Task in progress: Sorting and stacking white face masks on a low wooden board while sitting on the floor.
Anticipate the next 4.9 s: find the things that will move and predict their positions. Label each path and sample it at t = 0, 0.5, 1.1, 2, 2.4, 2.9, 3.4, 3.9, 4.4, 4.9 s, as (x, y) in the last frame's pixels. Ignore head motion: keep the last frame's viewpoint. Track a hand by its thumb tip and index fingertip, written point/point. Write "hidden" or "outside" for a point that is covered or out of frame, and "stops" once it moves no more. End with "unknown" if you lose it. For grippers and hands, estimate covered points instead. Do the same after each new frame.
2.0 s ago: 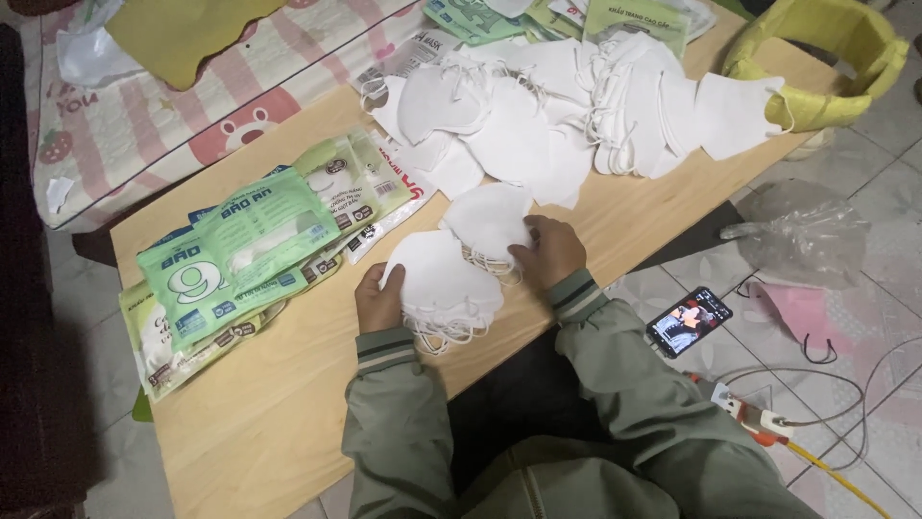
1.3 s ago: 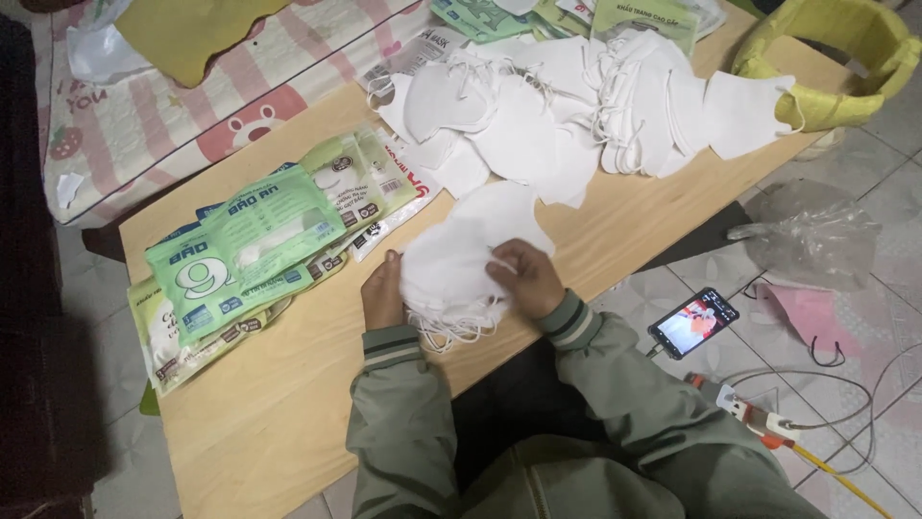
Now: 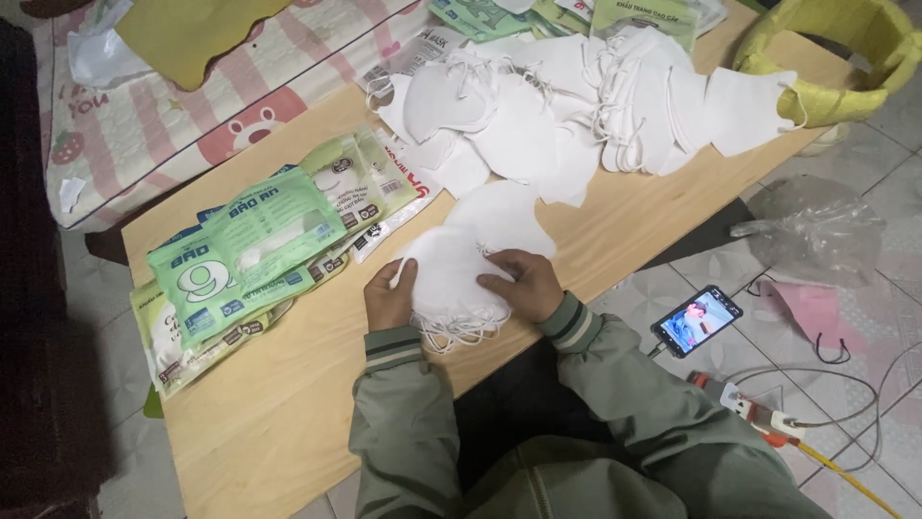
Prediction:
white face mask: (504, 216) (495, 214) (493, 208) (455, 276) (455, 276) hidden hidden hidden hidden hidden
white face mask: hidden hidden hidden (490, 215) (488, 201) (452, 249) (455, 255) (451, 263) (462, 277) (462, 277)
white face mask: hidden hidden hidden hidden hidden hidden hidden hidden (491, 220) (486, 199)
left hand: (400, 264)/(400, 261) (404, 268)/(405, 263) (412, 263)/(402, 248) (406, 267)/(408, 264) (411, 267)/(407, 257) (407, 265)/(411, 264) (416, 266)/(416, 272) (392, 265)/(404, 272) (421, 277)/(420, 263) (420, 273)/(421, 265)
right hand: (480, 280)/(489, 261) (525, 236)/(540, 203) (533, 210)/(535, 203) (518, 231)/(533, 203) (523, 205)/(528, 188) (483, 247)/(488, 227) (491, 235)/(493, 233) (486, 250)/(484, 245) (518, 240)/(533, 214) (528, 214)/(531, 208)

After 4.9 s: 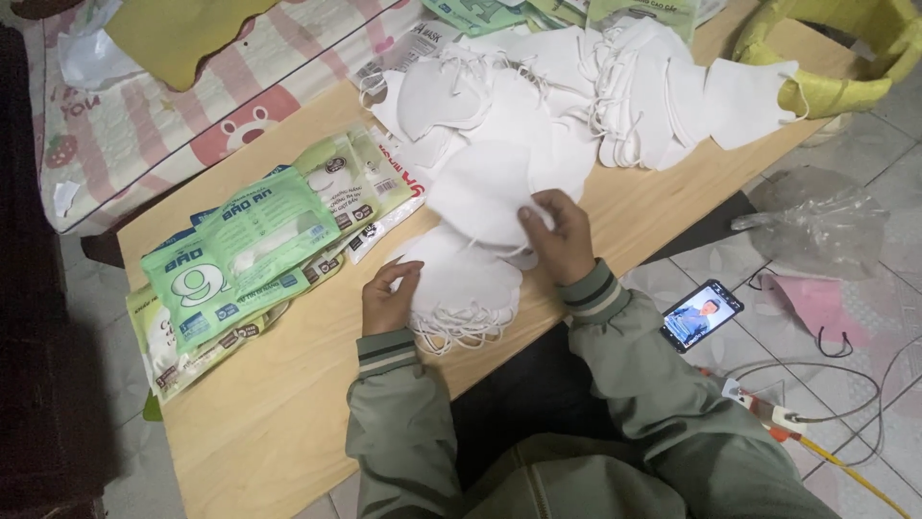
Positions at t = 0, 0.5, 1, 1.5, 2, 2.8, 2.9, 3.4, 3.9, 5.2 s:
stack of white face masks: (462, 293) (462, 293) (462, 293) (462, 293) (462, 293) (462, 293) (462, 293) (452, 275) (495, 268) (494, 205)
small bunch of white face masks: hidden hidden hidden hidden hidden hidden hidden hidden (382, 260) (413, 266)
white face mask: (483, 195) (454, 264) (454, 264) hidden hidden hidden hidden hidden hidden hidden
white face mask: hidden (490, 216) (495, 200) (448, 245) (440, 247) (461, 216) (465, 207) (434, 246) hidden hidden
left hand: (417, 272)/(418, 263) (410, 271)/(410, 268) (414, 273)/(413, 272) (408, 271)/(412, 268) (422, 276)/(421, 264) (410, 270)/(401, 251) (406, 273)/(397, 254) (402, 262)/(392, 261) (345, 276)/(334, 257) (384, 260)/(367, 262)
right hand: (525, 209)/(528, 203) (509, 218)/(523, 207) (521, 215)/(524, 200) (482, 254)/(484, 236) (466, 249)/(487, 203) (506, 219)/(505, 211) (514, 209)/(515, 204) (468, 257)/(467, 247) (445, 354)/(440, 292) (510, 222)/(537, 171)

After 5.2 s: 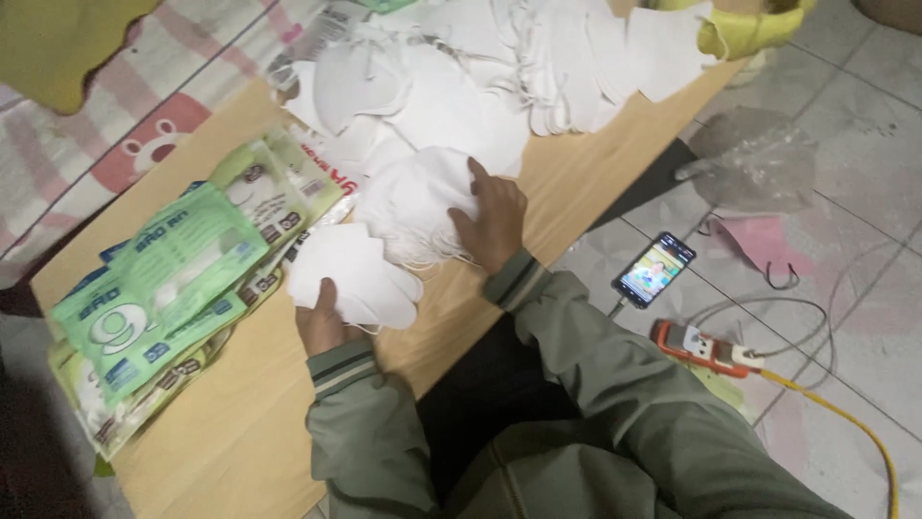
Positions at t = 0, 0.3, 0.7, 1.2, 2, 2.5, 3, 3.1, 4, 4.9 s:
stack of white face masks: (421, 206) (390, 224) (319, 274) stops
small bunch of white face masks: (353, 277) (355, 280) (363, 291) (385, 312) (379, 322) (379, 322) hidden hidden hidden hidden
white face mask: hidden hidden (454, 201) (440, 200) (377, 295) (387, 302) hidden hidden hidden hidden
white face mask: hidden hidden hidden hidden (445, 210) (434, 206) (368, 298) (372, 299) (379, 304) hidden
white face mask: hidden hidden hidden hidden hidden hidden (439, 207) (439, 207) (430, 202) (380, 305)
left hand: (323, 274)/(308, 277) (330, 279)/(322, 271) (352, 285)/(319, 279) (359, 305)/(352, 289) (354, 305)/(322, 289) (352, 307)/(340, 290) (352, 299)/(337, 289) (353, 304)/(328, 290) stops
right hand: (452, 215)/(470, 160) (451, 219)/(464, 181) (392, 289)/(394, 254) (459, 228)/(450, 214) (401, 314)/(387, 298) (461, 231)/(456, 221) (385, 334)/(378, 319) (387, 331)/(379, 317) (460, 218)/(457, 210) (448, 243)/(447, 229)

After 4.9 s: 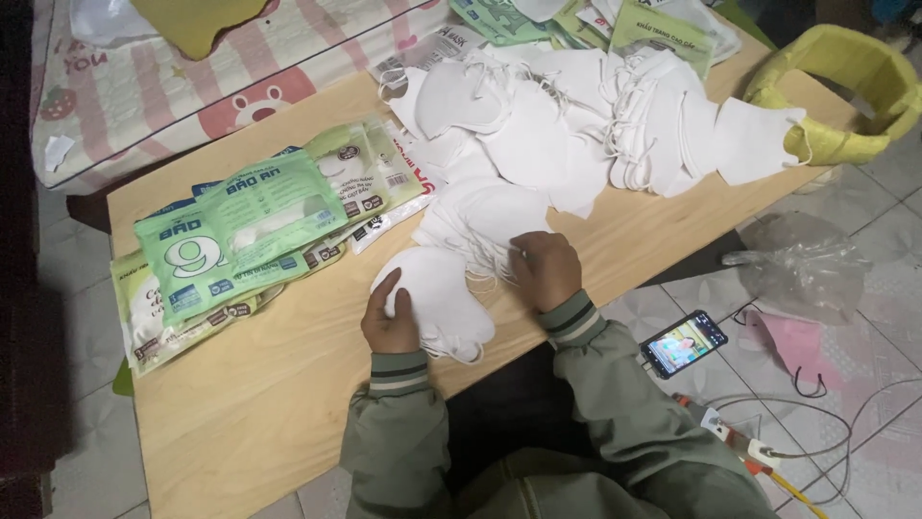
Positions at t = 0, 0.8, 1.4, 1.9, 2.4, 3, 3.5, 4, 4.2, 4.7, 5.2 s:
white face mask: (504, 216) (428, 287) (437, 295) hidden hidden hidden hidden hidden hidden hidden hidden
white face mask: hidden (515, 223) (508, 213) (429, 287) (440, 292) hidden hidden hidden hidden hidden hidden
white face mask: hidden hidden hidden (511, 225) (504, 219) (430, 287) (441, 293) (441, 293) hidden hidden hidden
white face mask: hidden hidden hidden hidden hidden (510, 224) (503, 220) (503, 221) (464, 250) (440, 291) (440, 291)
left hand: (403, 291)/(396, 271) (406, 288)/(390, 269) (402, 292)/(401, 275) (405, 282)/(395, 274) (407, 293)/(397, 272) (400, 282)/(395, 274) (407, 292)/(401, 274) (403, 291)/(398, 274) (397, 280)/(399, 274) (404, 291)/(375, 269) (404, 291)/(399, 275)
right hand: (513, 255)/(512, 243) (436, 326)/(434, 310) (523, 244)/(520, 233) (443, 316)/(441, 305) (511, 256)/(511, 245) (448, 314)/(448, 300) (516, 258)/(518, 240) (522, 247)/(525, 238) (486, 279)/(486, 266) (494, 268)/(496, 250) (521, 245)/(519, 235)

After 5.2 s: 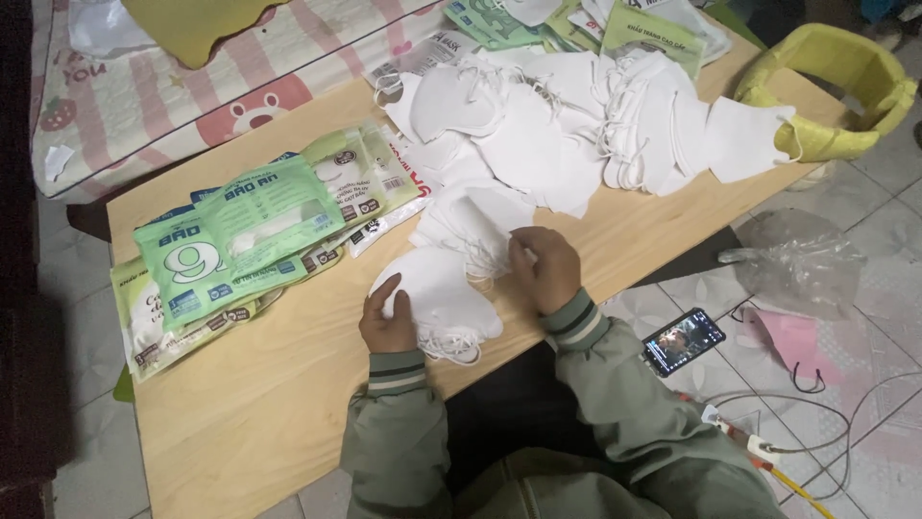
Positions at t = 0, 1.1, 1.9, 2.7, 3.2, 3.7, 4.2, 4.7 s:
white face mask: (487, 219) (438, 291) hidden hidden hidden hidden hidden hidden
white face mask: hidden (485, 217) (431, 276) (415, 280) hidden hidden hidden hidden
white face mask: hidden hidden (483, 215) (474, 218) (425, 280) (437, 292) (437, 292) hidden
white face mask: hidden hidden hidden hidden (475, 216) (475, 216) (472, 216) (420, 283)
left hand: (401, 292)/(396, 276) (401, 292)/(395, 274) (397, 288)/(392, 283) (376, 295)/(368, 300) (376, 284)/(382, 265) (402, 300)/(399, 279) (403, 300)/(401, 280) (395, 287)/(397, 283)
right hand: (516, 244)/(514, 234) (516, 249)/(514, 240) (477, 281)/(468, 275) (522, 237)/(519, 232) (459, 310)/(453, 295) (499, 254)/(501, 238) (505, 251)/(499, 241) (456, 324)/(454, 317)

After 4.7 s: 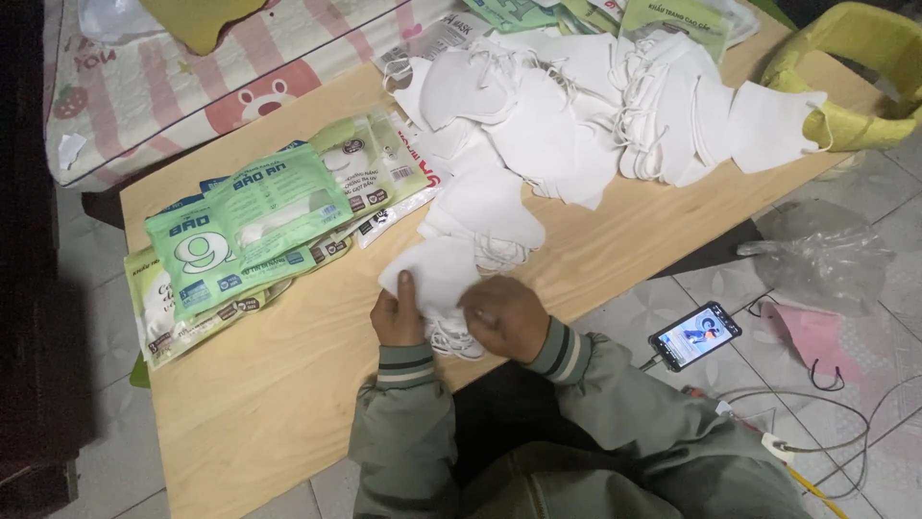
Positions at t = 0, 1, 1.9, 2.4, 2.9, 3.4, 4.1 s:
white face mask: (487, 208) (428, 275) (447, 284) hidden hidden hidden hidden
white face mask: hidden (486, 209) (474, 211) (435, 274) (454, 278) hidden hidden
white face mask: hidden hidden hidden (470, 208) (477, 205) (471, 281) (447, 296)
white face mask: hidden hidden hidden hidden hidden (520, 236) (507, 254)
left hand: (404, 278)/(407, 274) (400, 278)/(400, 275) (411, 278)/(406, 269) (411, 283)/(394, 272) (419, 286)/(404, 262) (415, 281)/(429, 274) (417, 291)/(410, 276)
right hand: (465, 316)/(463, 309) (462, 312)/(456, 302) (497, 247)/(496, 236) (476, 258)/(473, 246) (498, 230)/(499, 226) (484, 300)/(481, 287) (514, 246)/(521, 222)

